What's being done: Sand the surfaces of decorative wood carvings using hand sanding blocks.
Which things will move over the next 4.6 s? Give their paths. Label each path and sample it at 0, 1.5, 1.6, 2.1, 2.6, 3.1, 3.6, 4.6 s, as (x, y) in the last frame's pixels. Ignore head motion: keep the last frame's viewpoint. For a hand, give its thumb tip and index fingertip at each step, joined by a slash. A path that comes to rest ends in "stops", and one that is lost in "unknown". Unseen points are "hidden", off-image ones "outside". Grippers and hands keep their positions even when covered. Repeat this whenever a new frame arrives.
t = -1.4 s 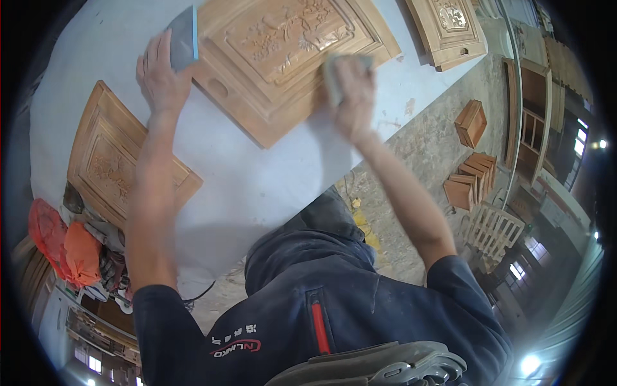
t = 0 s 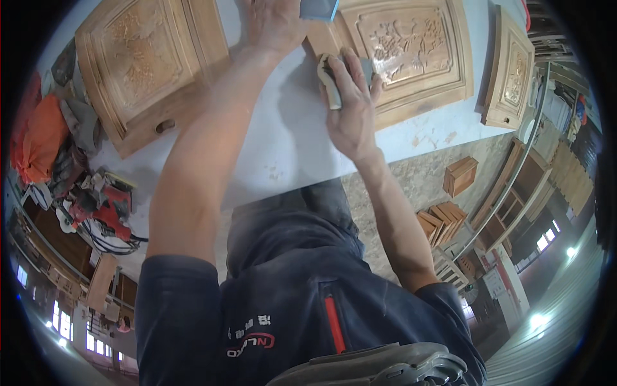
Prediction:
blue-edged sanding sponge: (319, 8) (328, 4) (328, 5) (325, 3) (304, 0) (297, 94) (409, 40) (407, 47)
gray sanding sponge with pale yellow edge: (345, 80) (342, 68) (345, 80) (339, 72) (384, 151) (430, 82) (398, 126) (434, 124)
carved wooden door panel: (400, 48) (400, 48) (400, 48) (400, 48) (395, 46) (392, 34) (402, 52) (398, 40)
left hand: (303, 22)/outside (306, 16)/outside (302, 23)/outside (300, 11)/outside (289, 17)/outside (310, 109)/(296, 100) (385, 52)/(428, 29) (389, 68)/(426, 37)
right hand: (339, 109)/(333, 71) (340, 63)/(353, 62) (342, 65)/(354, 65) (335, 62)/(345, 65) (388, 141)/(381, 145) (439, 85)/(435, 78) (380, 119)/(411, 106) (411, 115)/(444, 114)

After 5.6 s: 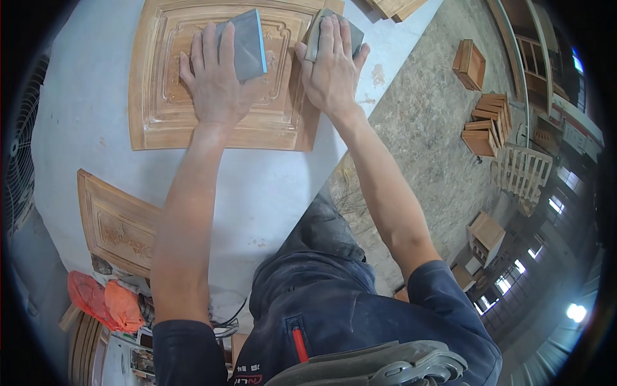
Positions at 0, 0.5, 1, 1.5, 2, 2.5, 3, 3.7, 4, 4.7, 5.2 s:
blue-edged sanding sponge: (243, 46) (240, 52) (218, 51) (270, 77) (282, 50) (294, 25) (296, 49) (292, 29) (278, 122) (147, 106) (166, 117)
gray sanding sponge with pale yellow edge: (334, 37) (311, 96) (312, 117) (336, 52) (336, 52) (344, 49) (350, 47) (340, 49) (343, 40) (334, 28) (216, 59)
carved wooden door panel: (229, 66) (229, 66) (229, 66) (229, 66) (229, 66) (229, 66) (229, 66) (229, 66) (229, 66) (230, 73) (227, 83)
left hand: (263, 73)/(231, 29) (265, 70)/(229, 28) (243, 66)/(209, 31) (265, 72)/(250, 75) (287, 51)/(267, 51) (295, 38)/(277, 41) (297, 50)/(279, 59) (289, 43)/(273, 53) (278, 125)/(259, 123) (158, 115)/(137, 101) (182, 124)/(154, 100)
right hand: (292, 52)/(324, 25) (279, 101)/(305, 67) (294, 126)/(298, 100) (318, 25)/(331, 43) (313, 22)/(330, 40) (315, 23)/(332, 39) (320, 21)/(334, 36) (313, 23)/(326, 35) (312, 16)/(325, 26) (330, 46)/(329, 19) (207, 83)/(208, 48)

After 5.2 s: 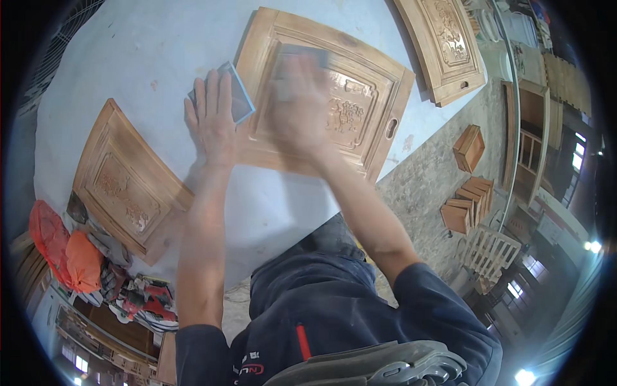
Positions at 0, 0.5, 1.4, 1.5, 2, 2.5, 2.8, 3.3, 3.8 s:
gray sanding sponge with pale yellow edge: (301, 71) (334, 90) (339, 76) (354, 84) (362, 87) (376, 112) (370, 99) (326, 104) (363, 126)
left hand: (235, 110)/(227, 74) (245, 113)/(227, 75) (249, 101)/(225, 72) (248, 102)/(224, 73) (242, 98)/(221, 70) (242, 103)/(222, 73) stops
right hand: (282, 87)/(299, 58) (305, 100)/(323, 75) (339, 110)/(332, 77) (342, 110)/(334, 78) (342, 112)/(346, 77) (338, 131)/(347, 100) (338, 116)/(358, 94) (300, 116)/(318, 89) (336, 128)/(354, 105)

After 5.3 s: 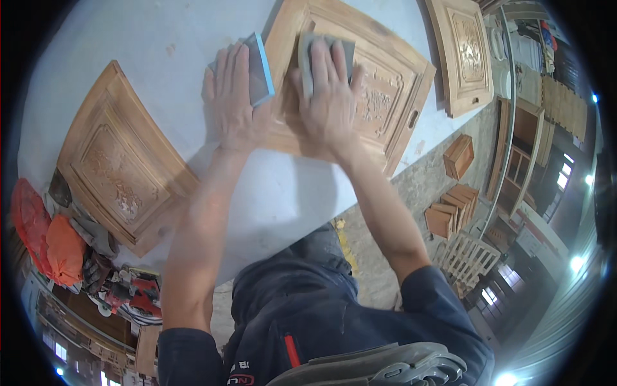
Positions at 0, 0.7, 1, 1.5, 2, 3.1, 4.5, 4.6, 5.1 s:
blue-edged sanding sponge: (249, 71) (267, 78) (322, 83) (359, 98) (335, 136) (234, 75) (228, 75) (229, 73) (217, 72)
gray sanding sponge with pale yellow edge: (326, 64) (399, 128) (397, 128) (406, 130) (405, 131) (326, 55) (299, 34) (304, 26) (412, 102)
left hand: (266, 88)/(247, 49) (276, 97)/(271, 53) (324, 111)/(348, 80) (351, 128)/(373, 98) (328, 154)/(350, 133) (255, 93)/(243, 57) (251, 97)/(233, 57) (253, 99)/(234, 58) (237, 95)/(223, 56)
right hand: (281, 103)/(301, 68) (377, 131)/(395, 116) (376, 129)/(394, 115) (393, 133)/(405, 118) (388, 133)/(403, 119) (317, 72)/(310, 44) (273, 57)/(288, 26) (282, 37)/(294, 8) (388, 103)/(404, 88)

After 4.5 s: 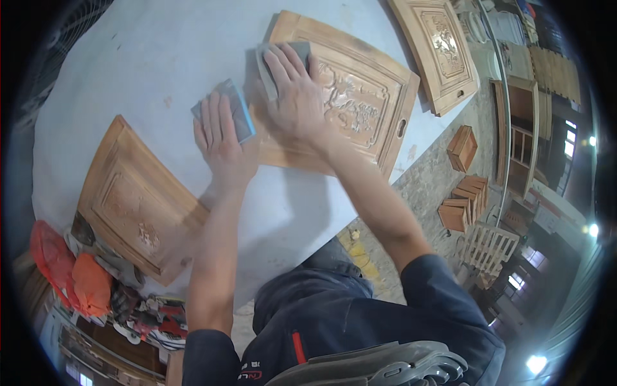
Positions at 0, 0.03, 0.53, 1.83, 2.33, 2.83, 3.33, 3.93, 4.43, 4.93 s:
blue-edged sanding sponge: (227, 114) (227, 112) (217, 111) (272, 185) (274, 178) (266, 187) (232, 178) (247, 187) (257, 188) (243, 197)
gray sanding sponge with pale yellow edge: (283, 67) (287, 59) (400, 108) (390, 95) (386, 106) (380, 126) (355, 127) (355, 126) (359, 127) (364, 127)
carved wooden door panel: (335, 98) (335, 98) (335, 98) (316, 117) (319, 125) (325, 131) (291, 124) (293, 122) (298, 126) (176, 183)
left hand: (251, 130)/(228, 97) (253, 132)/(230, 98) (238, 130)/(219, 96) (275, 195)/(285, 188) (265, 201)/(272, 187) (257, 211)/(269, 190) (242, 195)/(230, 203) (261, 192)/(255, 206) (256, 202)/(255, 200) (235, 227)/(229, 213)
right hand: (264, 92)/(272, 61) (269, 72)/(274, 43) (378, 113)/(391, 96) (407, 72)/(396, 76) (393, 82)/(383, 98) (397, 105)/(385, 122) (378, 104)/(363, 120) (379, 106)/(370, 114) (383, 103)/(372, 119) (389, 100)/(372, 123)

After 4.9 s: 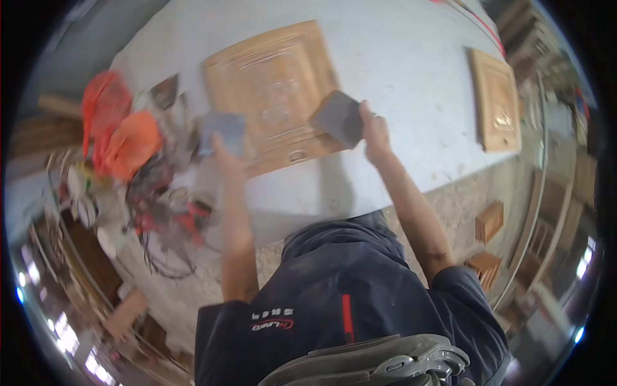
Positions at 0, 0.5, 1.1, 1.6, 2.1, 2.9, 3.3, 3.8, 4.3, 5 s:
blue-edged sanding sponge: (222, 134) (215, 117) (391, 86) (373, 68) (250, 112) (413, 90) (406, 59) (315, 34) (318, 42) (322, 42)
gray sanding sponge with pale yellow edge: (339, 119) (303, 144) (478, 126) (466, 116) (389, 129) (457, 144) (463, 144) (394, 109) (381, 92) (379, 76)
carved wooden door panel: (497, 101) (497, 101) (433, 75) (426, 66) (321, 76) (336, 80) stops
carved wooden door panel: hidden hidden (432, 134) (432, 134) (432, 134) (445, 84) (453, 80) (457, 77) stops
left hand: (202, 147)/(208, 144) (199, 112)/(210, 106) (409, 85)/(399, 92) (392, 68)/(381, 68) (264, 103)/(256, 115) (428, 93)/(413, 86) (412, 63)/(405, 44) (315, 46)/(323, 20) (320, 53)/(324, 27) (324, 52)/(327, 21)
right hand: (366, 99)/(352, 121) (308, 137)/(305, 137) (487, 126)/(481, 123) (477, 112)/(469, 110) (403, 121)/(394, 119) (467, 141)/(458, 139) (472, 140)/(464, 137) (395, 126)/(388, 93) (365, 99)/(371, 84) (362, 85)/(369, 66)

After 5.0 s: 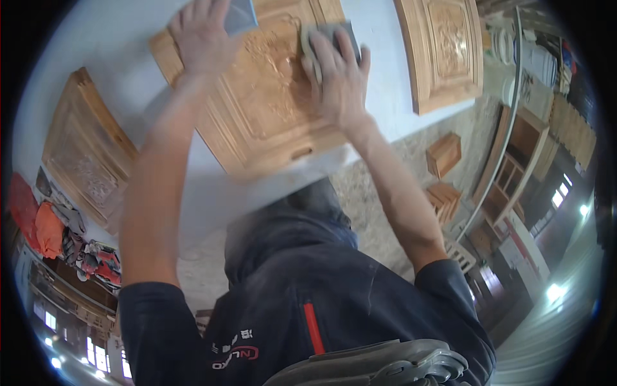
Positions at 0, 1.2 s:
blue-edged sanding sponge: (237, 14) (215, 8)
gray sanding sponge with pale yellow edge: (330, 48) (328, 90)
left hand: (243, 25)/outside (210, 19)/outside
right hand: (305, 63)/(313, 35) (302, 101)/(314, 75)

